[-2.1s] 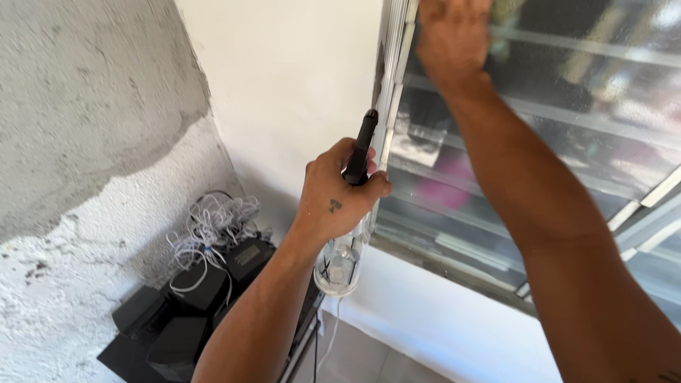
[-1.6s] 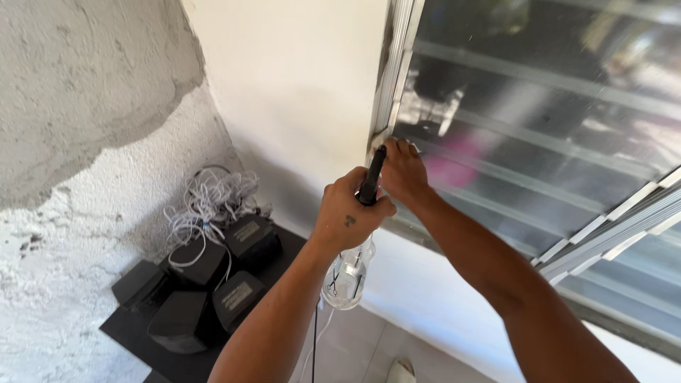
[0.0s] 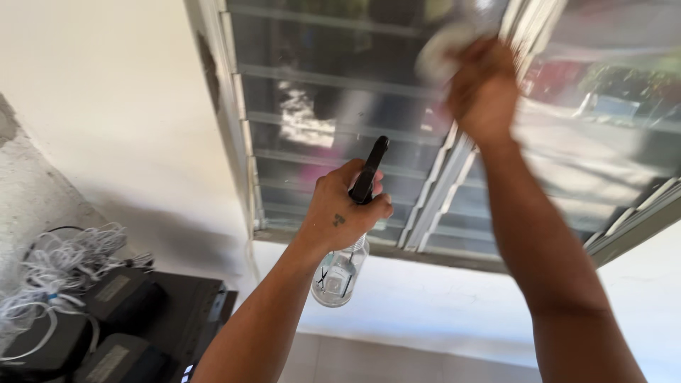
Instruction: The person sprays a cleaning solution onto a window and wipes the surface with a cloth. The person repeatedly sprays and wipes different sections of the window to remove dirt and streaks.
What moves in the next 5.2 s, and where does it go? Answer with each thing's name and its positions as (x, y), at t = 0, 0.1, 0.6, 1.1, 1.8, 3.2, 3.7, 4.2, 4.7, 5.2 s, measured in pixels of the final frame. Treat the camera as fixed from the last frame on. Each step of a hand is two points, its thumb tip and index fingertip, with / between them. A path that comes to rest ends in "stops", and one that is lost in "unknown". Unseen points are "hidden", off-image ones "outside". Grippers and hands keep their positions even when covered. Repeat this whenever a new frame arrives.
clear spray bottle with black nozzle: (348, 245) (381, 238) (471, 214) (461, 200) (444, 194) (432, 233) (426, 243) (417, 249) (407, 253) (401, 258)
white wiping cloth: (442, 53) (452, 62) (493, 100) outside outside hidden (462, 150) (446, 172) (490, 97) (449, 188)
left hand: (386, 201)/(377, 186) (423, 188)/(413, 172) (521, 160)/(506, 147) (515, 148)/(500, 135) (498, 147)/(487, 132) (476, 199)/(465, 185) (466, 215)/(458, 203) (458, 224)/(450, 207) (442, 228)/(433, 211) (438, 239)/(430, 226)
right hand: (461, 78)/(449, 60) (549, 22)/outside (513, 96)/(510, 83) outside outside (548, 39)/(543, 37) (468, 164)/(468, 153) (448, 182)/(453, 173) (493, 111)/(486, 90) (433, 195)/(432, 191)

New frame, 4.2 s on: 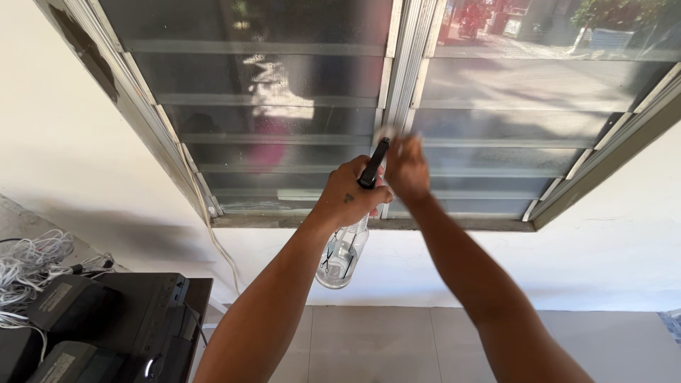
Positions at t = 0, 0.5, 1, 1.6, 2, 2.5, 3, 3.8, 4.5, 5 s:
clear spray bottle with black nozzle: (349, 229) (346, 233) (342, 239) (342, 249) (366, 230) (427, 201) (456, 193) (446, 190) (520, 147) (486, 158)
white wiping cloth: (389, 136) (411, 41) (397, 153) (394, 208) (425, 109) (464, 63) (640, 55) outside outside outside
left hand: (390, 195)/(383, 177) (379, 201)/(371, 183) (379, 213)/(372, 200) (376, 223)/(373, 202) (403, 191)/(398, 171) (474, 156)/(473, 130) (506, 147)/(502, 121) (511, 127)/(510, 103) (586, 79)/(578, 57) (557, 78)/(539, 62)
right hand: (393, 147)/(397, 136) (418, 57)/(403, 32) (382, 163)/(380, 160) (372, 223)/(373, 213) (431, 131)/(424, 117) (447, 88)/(448, 63) (598, 74)/(620, 49) (475, 17)/outside outside outside

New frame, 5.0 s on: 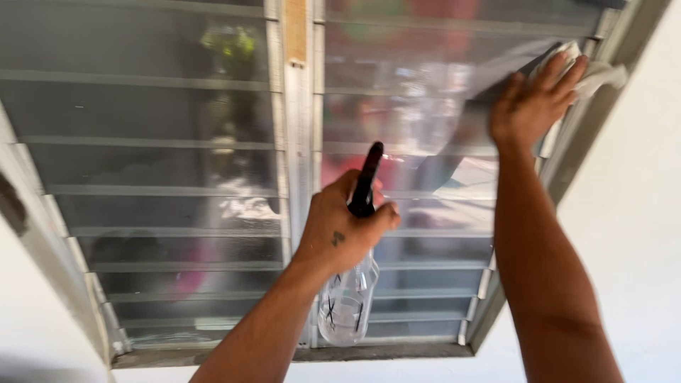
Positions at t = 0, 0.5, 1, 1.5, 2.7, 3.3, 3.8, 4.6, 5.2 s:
clear spray bottle with black nozzle: (353, 268) (330, 274) (404, 247) (370, 228) (358, 307) (368, 319) (358, 320) (359, 332) (358, 337)
white wiping cloth: (580, 69) (356, 49) (563, 64) (535, 7) (370, 120) (466, 172) (496, 170) (421, 208) (473, 200)
left hand: (393, 206)/(383, 194) (360, 215)/(355, 198) (439, 188)/(433, 172) (407, 159)/(392, 152) (395, 260)/(388, 245) (397, 272)/(390, 258) (392, 266)/(384, 254) (393, 282)/(385, 271) (392, 291)/(385, 279)
right hand: (519, 73)/(568, 49) (300, 101)/(329, 53) (538, 80)/(547, 54) (448, 12)/outside (337, 153)/(353, 124) (449, 202)/(450, 177) (457, 170)/(496, 158) (417, 234)/(410, 210) (435, 206)/(471, 191)

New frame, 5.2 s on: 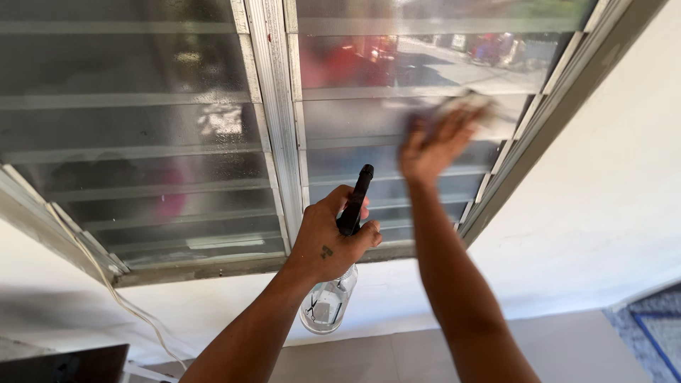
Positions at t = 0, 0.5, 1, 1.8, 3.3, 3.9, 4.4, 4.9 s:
clear spray bottle with black nozzle: (336, 276) (295, 289) (315, 279) (306, 282) (295, 294) (278, 304) (288, 301) (277, 300)
white wiping cloth: (466, 113) (389, 136) (355, 159) (456, 151) (397, 186) (402, 185) (399, 187) (417, 180)
left hand: (372, 225)/(365, 212) (338, 238)/(334, 223) (355, 231)/(351, 215) (348, 244)/(343, 232) (338, 260)/(334, 250) (322, 270)/(321, 258) (333, 267)/(328, 257) (320, 260)/(312, 258)
right hand: (422, 122)/(465, 101) (406, 144)/(406, 130) (367, 152)/(370, 154) (428, 154)/(458, 143) (359, 191)/(394, 183) (375, 206)/(393, 183) (365, 197)/(393, 188) (398, 192)/(416, 169)

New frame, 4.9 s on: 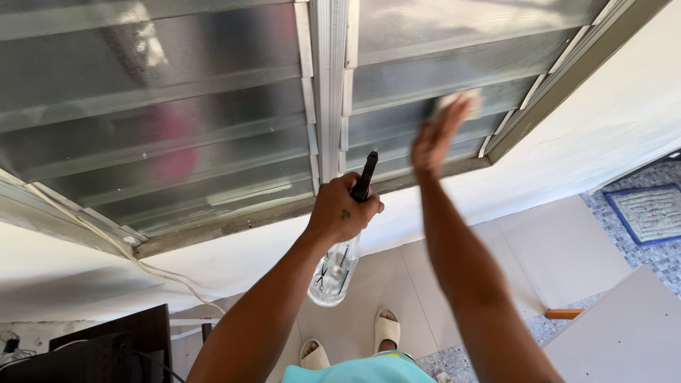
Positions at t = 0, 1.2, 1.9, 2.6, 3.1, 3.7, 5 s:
clear spray bottle with black nozzle: (340, 248) (353, 248) (341, 252) (331, 253) (334, 261) (353, 248) (342, 266)
white wiping cloth: (458, 104) (438, 119) (391, 142) (436, 136) (358, 161) (473, 126) (439, 153)
left hand: (381, 202)/(368, 201) (392, 210)/(382, 203) (380, 211)/(368, 205) (365, 213)/(355, 203) (373, 225)/(363, 213) (394, 216)/(384, 203) (379, 234)/(369, 221)
right hand: (433, 119)/(458, 92) (397, 133)/(436, 114) (361, 167)/(390, 141) (411, 146)/(439, 127) (333, 191)/(344, 162) (456, 132)/(483, 116) (434, 158)/(454, 143)

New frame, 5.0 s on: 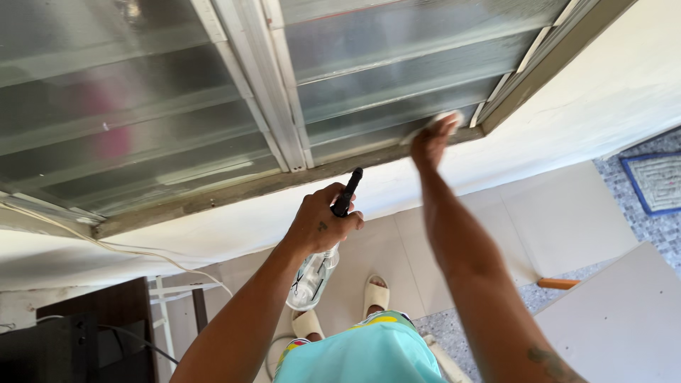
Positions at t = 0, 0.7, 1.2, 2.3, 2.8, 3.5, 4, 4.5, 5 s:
clear spray bottle with black nozzle: (321, 255) (311, 275) (285, 297) (293, 280) (297, 262) (301, 235) (290, 237) (275, 240) (266, 193)
white wiping cloth: (442, 123) (345, 147) (295, 31) (293, 56) outside outside outside outside outside
left hand: (362, 222)/(353, 205) (342, 233)/(329, 217) (318, 250)/(305, 230) (326, 215)/(314, 201) (336, 188)/(308, 160) (331, 133)/(308, 135) (323, 136)/(291, 112) (309, 118)/(279, 85) (313, 11)/outside
right hand: (435, 128)/(459, 111) (341, 149)/(350, 147) (317, 50)/(295, 23) (309, 82)/(285, 54) outside (297, 9)/outside outside outside outside

